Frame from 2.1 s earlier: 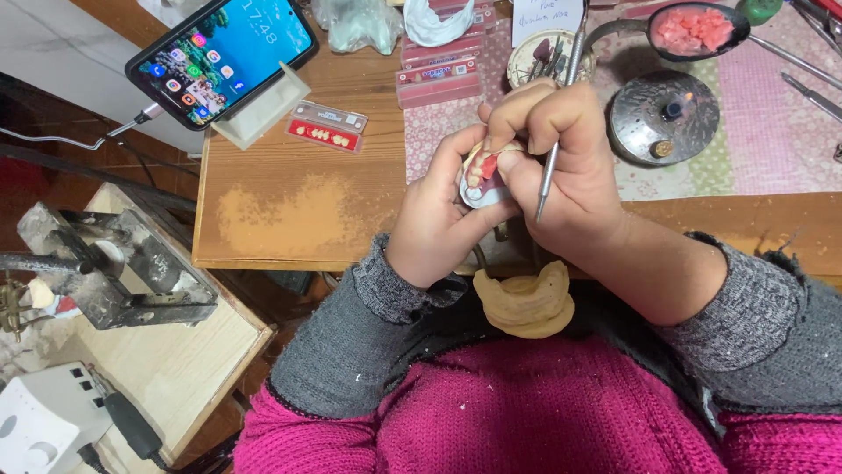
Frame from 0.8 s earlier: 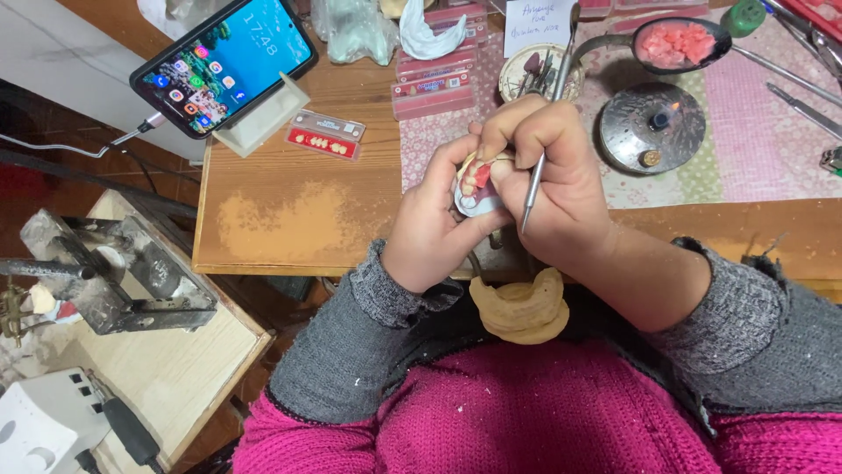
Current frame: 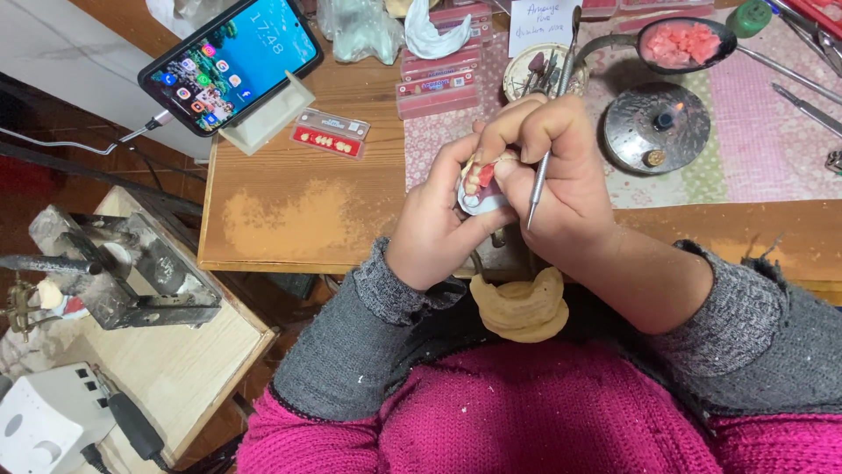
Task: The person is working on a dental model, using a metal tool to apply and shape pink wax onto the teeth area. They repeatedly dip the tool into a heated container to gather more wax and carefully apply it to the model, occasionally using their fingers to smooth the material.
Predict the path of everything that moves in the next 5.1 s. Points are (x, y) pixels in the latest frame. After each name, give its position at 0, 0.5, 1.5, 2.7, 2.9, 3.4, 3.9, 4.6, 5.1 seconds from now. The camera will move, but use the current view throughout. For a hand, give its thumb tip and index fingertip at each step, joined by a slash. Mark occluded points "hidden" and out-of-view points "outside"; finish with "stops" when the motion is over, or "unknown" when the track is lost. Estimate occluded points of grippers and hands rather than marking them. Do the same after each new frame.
dental model on hinged articulator: (504, 248) (503, 246) (503, 246) (506, 231) (525, 238) (541, 264) (543, 269) (520, 251) (517, 247)
metal wax spatula: (553, 125) (555, 126) (569, 122) (631, 193) (629, 198) (644, 216) (646, 224) (603, 222) (589, 216)
left hand: (511, 207)/(482, 134) (511, 205)/(482, 134) (511, 205)/(483, 140) (507, 201)/(481, 125) (512, 203)/(514, 145) (537, 231)/(556, 200) (541, 236)/(551, 207) (511, 221)/(524, 189) (508, 217)/(525, 184)
right hand: (503, 168)/(532, 154) (505, 166)/(534, 159) (504, 165)/(544, 154) (523, 296)/(593, 231) (533, 310)/(605, 225) (534, 322)/(618, 247) (540, 329)/(620, 259) (524, 294)/(580, 249) (525, 253)/(562, 247)

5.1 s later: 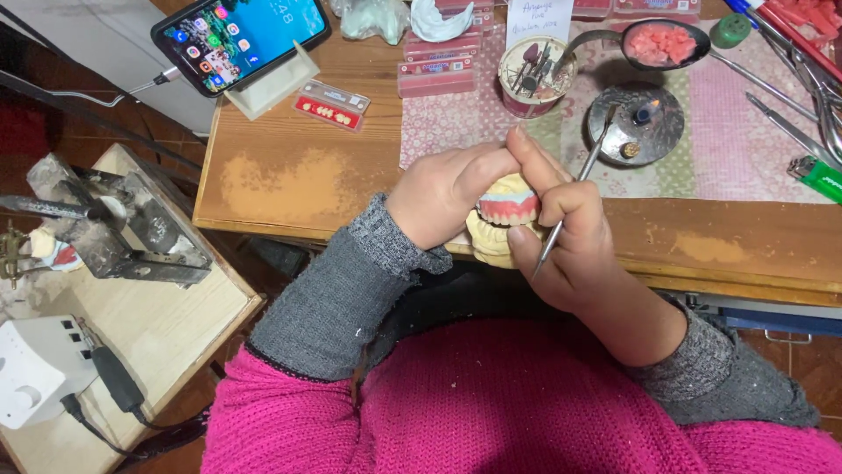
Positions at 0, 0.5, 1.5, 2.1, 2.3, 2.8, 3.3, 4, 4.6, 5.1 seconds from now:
dental model on hinged articulator: (505, 216) (504, 214) (508, 209) (515, 207) (514, 207) (527, 205) (544, 210) stops
metal wax spatula: (578, 187) (575, 192) (624, 169) (734, 178) (667, 186) (741, 180) (709, 172) (708, 174) (715, 172) (715, 172)
left hand: (499, 189)/(518, 153) (499, 188)/(520, 155) (504, 183)/(513, 132) (513, 186)/(505, 130) (513, 188)/(501, 128) (520, 184)/(492, 127) (529, 192)/(522, 132) stops
right hand: (513, 222)/(549, 216) (514, 219)/(548, 216) (516, 193)/(575, 203) (642, 163)/(692, 187) (616, 202)/(637, 211) (749, 161)/(703, 137) (715, 162)/(695, 149) (707, 161)/(689, 155) (718, 164)/(698, 152) (720, 165)/(701, 151)

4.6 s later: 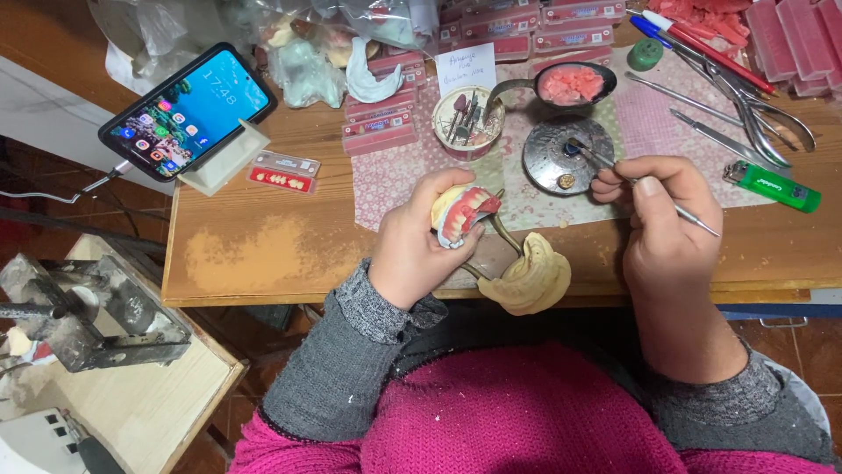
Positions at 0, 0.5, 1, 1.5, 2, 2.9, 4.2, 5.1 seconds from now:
metal wax spatula: (643, 187) (644, 187) (645, 187) (644, 188) (643, 187) (643, 187) (534, 261) (531, 261)
right hand: (645, 180)/(626, 171) (647, 180)/(628, 169) (648, 179)/(631, 168) (647, 181)/(629, 171) (647, 180)/(627, 175) (647, 180)/(628, 175) (544, 272)/(517, 251) (538, 274)/(513, 252)

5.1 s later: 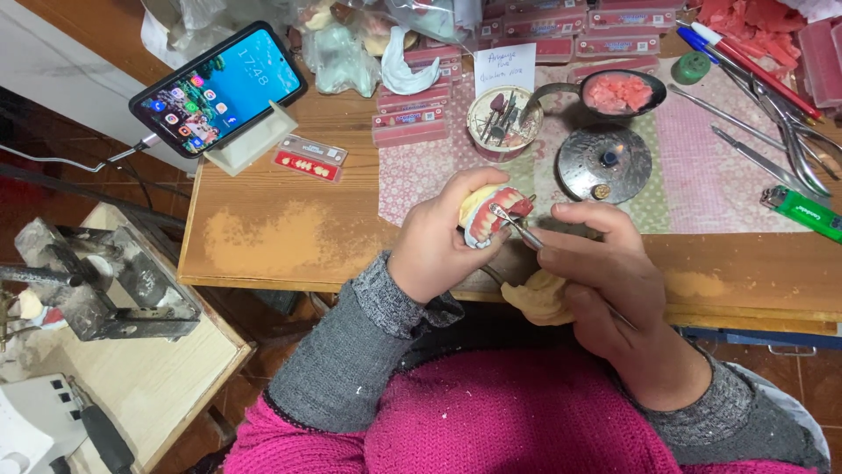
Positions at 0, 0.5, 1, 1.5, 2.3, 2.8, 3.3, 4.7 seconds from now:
metal wax spatula: (563, 266) (566, 266) (566, 266) (649, 230) (799, 110) (717, 191) (700, 194) (700, 194)
left hand: (506, 234)/(499, 172) (507, 234)/(500, 172) (507, 233)/(500, 174) (506, 231)/(498, 174) (500, 218)/(477, 165) (496, 223)/(493, 172) (490, 225)/(495, 171) (509, 239)/(512, 191)
right hand: (570, 280)/(545, 255) (568, 279)/(545, 254) (579, 278)/(549, 251) (671, 252)/(622, 213) (786, 107)/(764, 103) (706, 194)/(708, 184) (596, 238)/(585, 220) (618, 244)/(628, 234)

